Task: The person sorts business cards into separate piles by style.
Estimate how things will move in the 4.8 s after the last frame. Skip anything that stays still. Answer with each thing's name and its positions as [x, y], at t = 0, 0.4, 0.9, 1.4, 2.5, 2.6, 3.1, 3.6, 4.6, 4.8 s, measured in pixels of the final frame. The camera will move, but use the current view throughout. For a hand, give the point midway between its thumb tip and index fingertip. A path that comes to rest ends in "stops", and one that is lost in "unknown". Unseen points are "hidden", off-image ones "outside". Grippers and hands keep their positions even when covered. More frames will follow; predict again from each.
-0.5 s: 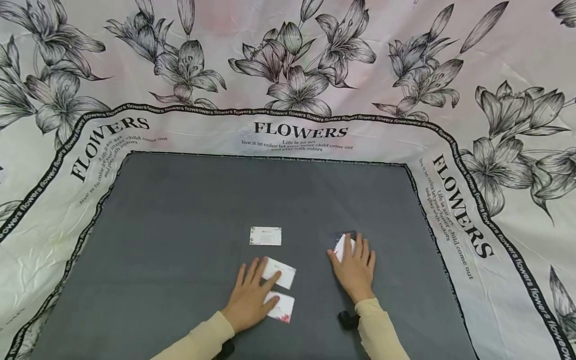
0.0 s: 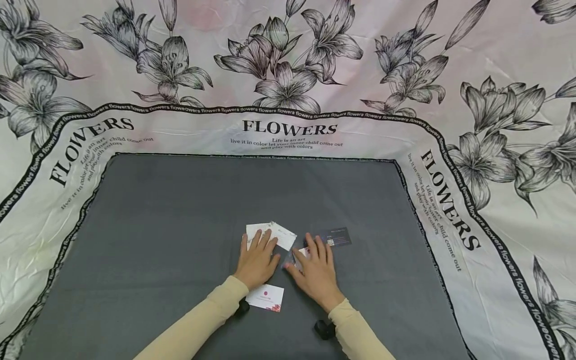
dark business card: hidden hidden hidden [295, 287] [278, 297] [278, 297] [278, 297] [278, 297] [278, 297] [322, 243]
dark business card: hidden [315, 251] [332, 253] hidden [305, 288] [305, 288] [305, 288] [290, 326] [235, 283] [278, 265]
white card with red flowers: [301, 257] [293, 273] [290, 279] [301, 254] [338, 261] [357, 259] [305, 238] [280, 248] [324, 235] [319, 230]
white card with red flowers: hidden hidden hidden hidden [258, 280] [241, 274] [265, 247] [289, 291] [255, 271] [293, 256]
white card with red flowers: [266, 298] [266, 298] [263, 294] [237, 285] [251, 292] [253, 293] [253, 293] [237, 299] [268, 305] [271, 315]
white card with green leaves: [257, 233] [252, 244] [252, 258] [243, 239] stops
white card with green leaves: [283, 236] [285, 241] [314, 260] [314, 260] [314, 260] [314, 260] [314, 260] [314, 260] [362, 279] [335, 247]
left hand: [282, 247] [290, 253] [277, 278] [290, 263] [255, 275] [243, 274] [268, 254] [289, 300] [251, 290] [283, 277]
right hand: [298, 256] [285, 279] [323, 260] [305, 267] [346, 253] [359, 254] [311, 238] [290, 251] [375, 263] [345, 231]

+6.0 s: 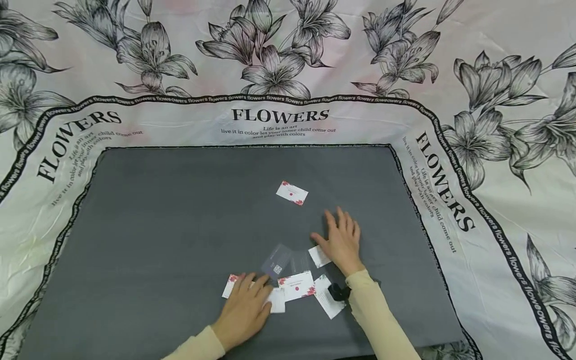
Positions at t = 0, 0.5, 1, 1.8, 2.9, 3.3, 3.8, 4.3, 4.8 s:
dark business card: [277, 261] [278, 264] [289, 259] [287, 255] [258, 230] [255, 219] [251, 223] stops
white card with red flowers: [292, 193] [297, 230] [314, 240] stops
white card with red flowers: [232, 287] [223, 271] [241, 276] [248, 286] [241, 284] stops
white card with green leaves: [275, 300] [235, 289] [256, 289] [253, 296] [241, 298] stops
white card with green leaves: [320, 255] [330, 257] [339, 259] stops
left hand: [277, 291] [270, 287] [264, 273] [269, 264] [260, 237] [247, 217] [242, 221] stops
right hand: [325, 222] [308, 239] [301, 256] [291, 257] [277, 222] [276, 218] [272, 225] [272, 226] [278, 223]

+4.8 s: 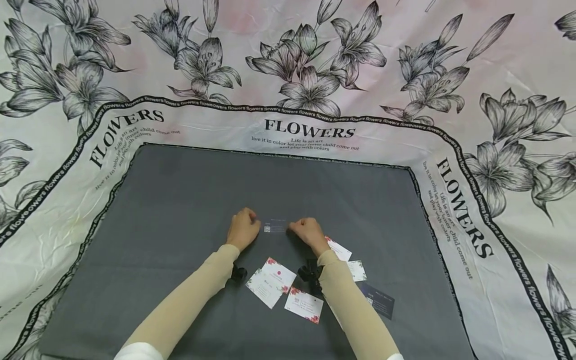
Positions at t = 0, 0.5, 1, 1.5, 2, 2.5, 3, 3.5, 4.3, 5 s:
dark business card: hidden [317, 279] [319, 276] [314, 272] [316, 269] [304, 263] [289, 245] [273, 227] stops
left hand: [264, 219] [303, 258] [325, 265] [308, 264] [309, 262] [300, 250] [280, 240] [264, 224] stops
right hand: [299, 229] [323, 270] [323, 280] [325, 275] [324, 271] [325, 260] [308, 245] [292, 224] stops

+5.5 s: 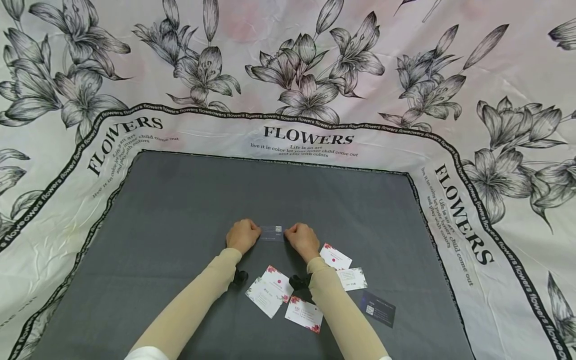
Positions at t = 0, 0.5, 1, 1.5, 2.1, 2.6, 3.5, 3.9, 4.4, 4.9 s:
dark business card: [378, 308] [378, 308] [385, 309] [393, 308] [395, 308] [358, 270] [280, 232] [279, 231] [274, 234] [273, 235]
left hand: [263, 229] [274, 236] [359, 280] [378, 294] [379, 296] [346, 266] [271, 227] [270, 227] [267, 230] [266, 231]
right hand: [292, 232] [338, 247] [399, 295] [397, 306] [398, 306] [369, 271] [299, 230] [298, 232] [295, 237] [294, 238]

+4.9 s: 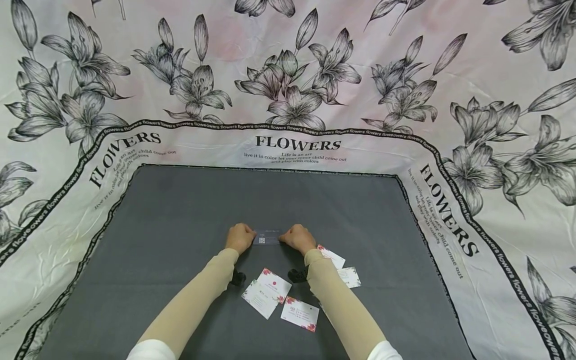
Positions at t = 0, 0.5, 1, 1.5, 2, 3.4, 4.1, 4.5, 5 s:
white card with green leaves: [260, 300] [260, 300] [260, 300] [260, 300] [260, 300] [259, 297] [289, 256] [308, 232] [306, 236]
left hand: [259, 234] [259, 234] [256, 231] [283, 248] [275, 272] [259, 288] [282, 247] [301, 225] [300, 228]
right hand: [287, 240] [287, 240] [301, 235] [333, 255] [299, 294] [272, 303] [303, 250] [321, 226] [321, 230]

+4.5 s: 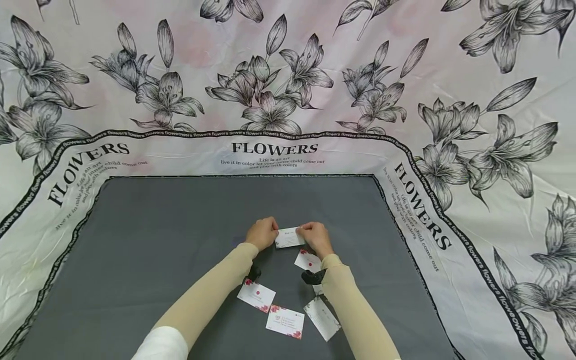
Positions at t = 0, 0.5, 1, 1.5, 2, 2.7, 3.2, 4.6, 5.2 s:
white card with green leaves: [319, 288] [319, 288] [319, 288] [319, 288] [328, 274] [328, 273] [304, 245] [290, 239] [289, 237]
left hand: [282, 230] [281, 233] [281, 232] [301, 242] [323, 274] [315, 278] [293, 250] [279, 243] [278, 243]
right hand: [303, 230] [302, 234] [304, 233] [325, 236] [335, 273] [336, 273] [319, 249] [306, 243] [307, 243]

